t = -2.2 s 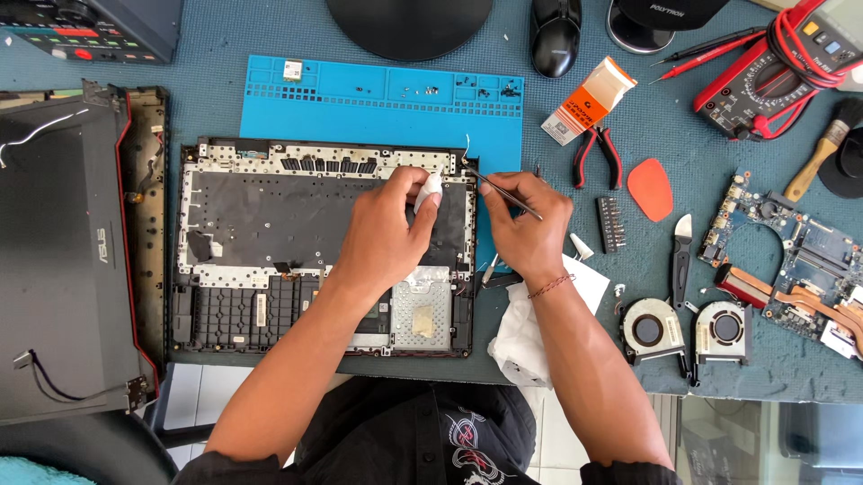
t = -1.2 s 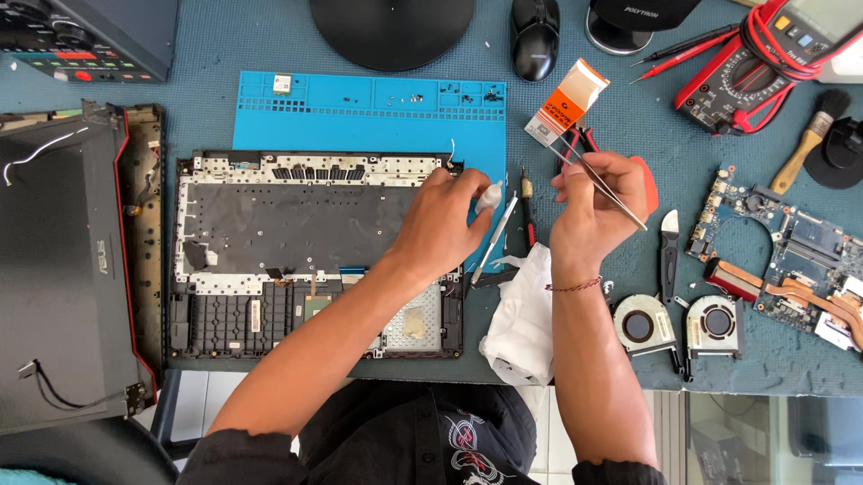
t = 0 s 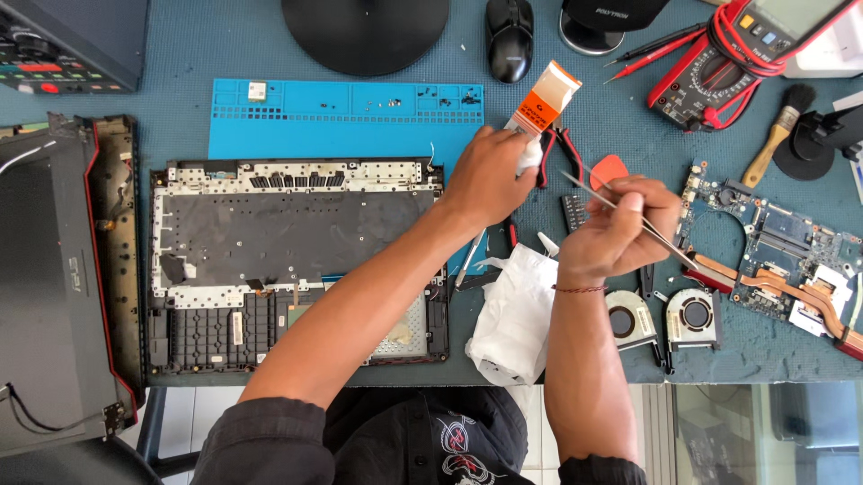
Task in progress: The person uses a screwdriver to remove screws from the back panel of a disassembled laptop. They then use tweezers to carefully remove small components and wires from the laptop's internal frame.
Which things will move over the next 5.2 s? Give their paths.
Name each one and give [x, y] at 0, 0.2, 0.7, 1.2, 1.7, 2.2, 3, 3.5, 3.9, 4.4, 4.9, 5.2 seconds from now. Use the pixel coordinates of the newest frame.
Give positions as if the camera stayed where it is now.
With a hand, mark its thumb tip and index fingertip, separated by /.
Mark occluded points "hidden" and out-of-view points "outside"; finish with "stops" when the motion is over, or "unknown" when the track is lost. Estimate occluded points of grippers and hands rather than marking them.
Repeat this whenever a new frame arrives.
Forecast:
metal tweezers: [631, 220] [622, 211] [550, 225] [501, 191] [505, 208] hidden hidden hidden hidden [495, 244] stops
silver precision craft knife: [472, 253] [472, 253] [472, 253] [472, 253] [472, 253] [490, 228] [516, 218] [508, 183] [500, 228] [560, 204] [494, 189] [471, 142]
translucent scrap of tape: hidden hidden hidden hidden hidden hidden [496, 237] [473, 223] [443, 190] [475, 231] [443, 192] [463, 215]
left hand: [534, 174]/[529, 153] [520, 178]/[520, 154] [485, 202]/[483, 164] [440, 197]/[434, 169] [460, 206]/[459, 191] [490, 268]/[472, 262] [496, 249]/[490, 237] [466, 230]/[469, 216] [435, 198]/[451, 179] [455, 217]/[461, 212] [465, 216]/[468, 224] [480, 243]/[476, 263]
right hand: [638, 194]/[619, 190] [627, 183]/[596, 187] [546, 197]/[517, 205] [499, 195]/[507, 179] [505, 214]/[511, 219] [496, 229]/[492, 222] [507, 188]/[513, 217] [477, 197]/[479, 207] [453, 214]/[456, 200] [519, 182]/[522, 177] [471, 178]/[478, 160] [458, 147]/[456, 142]

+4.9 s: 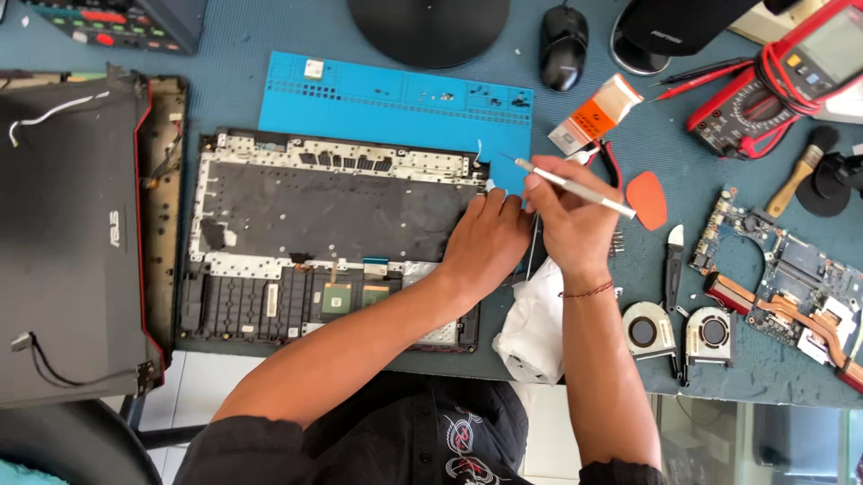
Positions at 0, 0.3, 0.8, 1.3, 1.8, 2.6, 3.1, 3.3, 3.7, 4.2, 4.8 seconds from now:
silver precision craft knife: [574, 187] [561, 139] [535, 140] [529, 137] [526, 138] [527, 137] [527, 137] [527, 137] [527, 136] stops
translucent scrap of tape: [491, 187] [509, 211] [515, 238] stops
left hand: [512, 213]/[514, 222] [529, 241]/[521, 260] [464, 179]/[469, 158] [466, 174]/[471, 161] [468, 173]/[472, 159] [468, 174]/[473, 159] [469, 175]/[472, 160] [469, 175]/[472, 160] [467, 173]/[472, 159] stops
right hand: [529, 176]/[538, 159] [519, 144]/[517, 139] [502, 152]/[500, 146] [501, 154]/[496, 148] [501, 153]/[494, 148] [502, 152]/[495, 146] [500, 151]/[493, 146] [500, 153]/[494, 147] [502, 151]/[495, 147] stops

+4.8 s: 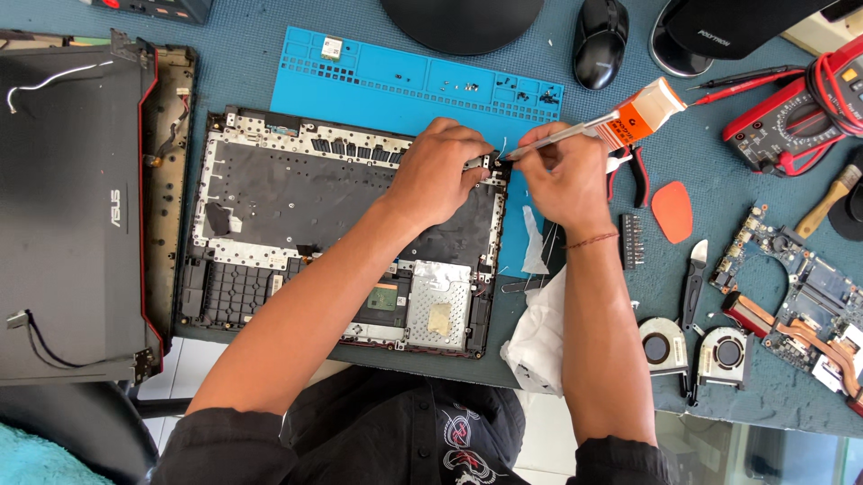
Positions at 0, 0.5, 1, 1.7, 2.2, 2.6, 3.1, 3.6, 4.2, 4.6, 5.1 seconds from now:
silver precision craft knife: [561, 136] [556, 150] [567, 150] [568, 151] [576, 152] [573, 155] [574, 143] [561, 152] [558, 154] [555, 158] [601, 163]
left hand: [485, 170]/[490, 150] [484, 171]/[489, 150] [484, 172]/[489, 151] [483, 171]/[488, 152] [498, 149]/[499, 150] [490, 141]/[487, 144] [495, 146]/[491, 148] [483, 153]/[486, 156] [477, 154]/[485, 154] [475, 159]/[487, 154] [490, 151]/[497, 159]
right hand: [530, 150]/[522, 145] [525, 154]/[518, 148] [531, 153]/[525, 147] [532, 154]/[524, 147] [543, 156]/[537, 153] [543, 152]/[537, 150] [539, 142]/[538, 148] [521, 146]/[526, 147] [520, 148]/[524, 151] [516, 152]/[521, 155] [559, 142]/[548, 148]

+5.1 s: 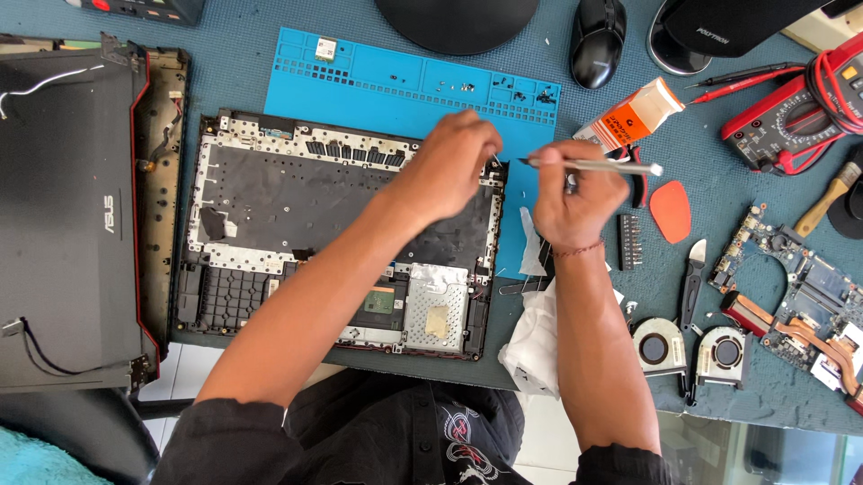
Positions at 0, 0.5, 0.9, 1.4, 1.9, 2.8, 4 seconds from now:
silver precision craft knife: [596, 166] [659, 159] [547, 140] [542, 147] [595, 184] [603, 200] [604, 197]
left hand: [485, 153]/[492, 160] [522, 179]/[542, 177] [477, 161]/[478, 145] [481, 149]/[483, 149] [507, 146]/[529, 147] [520, 181]/[540, 153] [542, 183]/[550, 158]
right hand: [554, 144]/[543, 150] [610, 157]/[585, 174] [538, 169]/[525, 168] [523, 173]/[524, 160] [554, 172]/[551, 155] [553, 182]/[557, 168] [550, 181]/[558, 170]

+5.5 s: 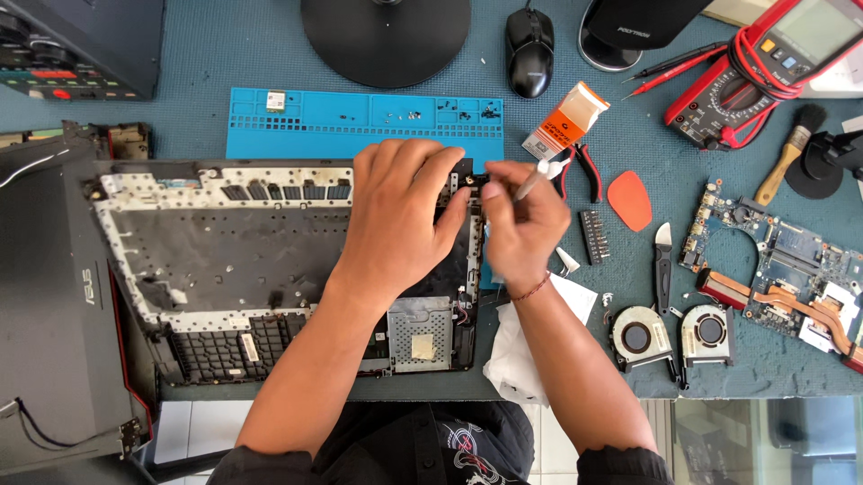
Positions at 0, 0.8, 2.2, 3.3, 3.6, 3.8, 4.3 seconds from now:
silver precision craft knife: [527, 187] [519, 185] [493, 145] [485, 125] [486, 129] stops
left hand: [464, 192]/[461, 157] [441, 189]/[437, 166] [435, 175]/[435, 169] stops
right hand: [500, 178]/[490, 166] [483, 168]/[481, 159] [459, 165]/[453, 159] [451, 158]/[454, 170] stops

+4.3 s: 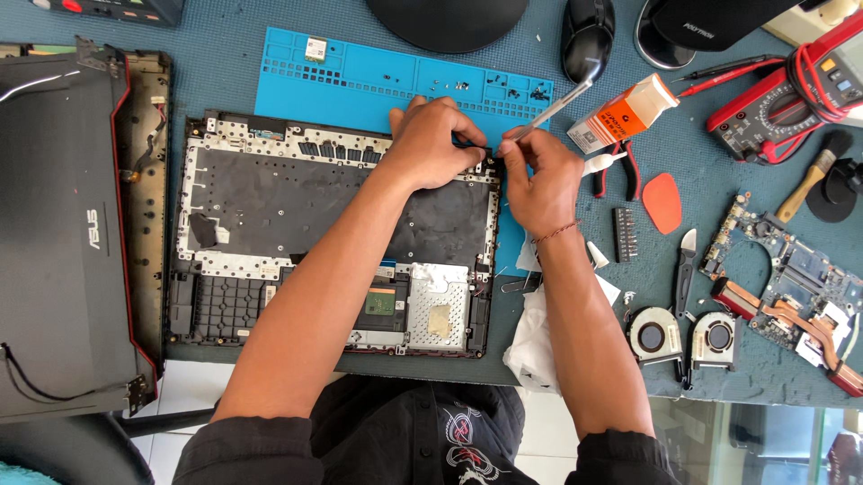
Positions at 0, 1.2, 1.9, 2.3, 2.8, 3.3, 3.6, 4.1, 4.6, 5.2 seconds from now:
silver precision craft knife: [550, 113] [551, 112] [532, 117] [521, 125] [542, 131] [544, 119] [521, 126] [567, 136] [553, 159] [539, 164]
right hand: [508, 137]/[507, 147] [511, 137]/[510, 142] [503, 140]/[502, 140] [500, 142]/[498, 141] [504, 144]/[506, 147] [507, 138]/[507, 146] [496, 143]/[495, 142] [520, 144]/[526, 147] [507, 149]/[518, 156] [498, 147]/[509, 160]

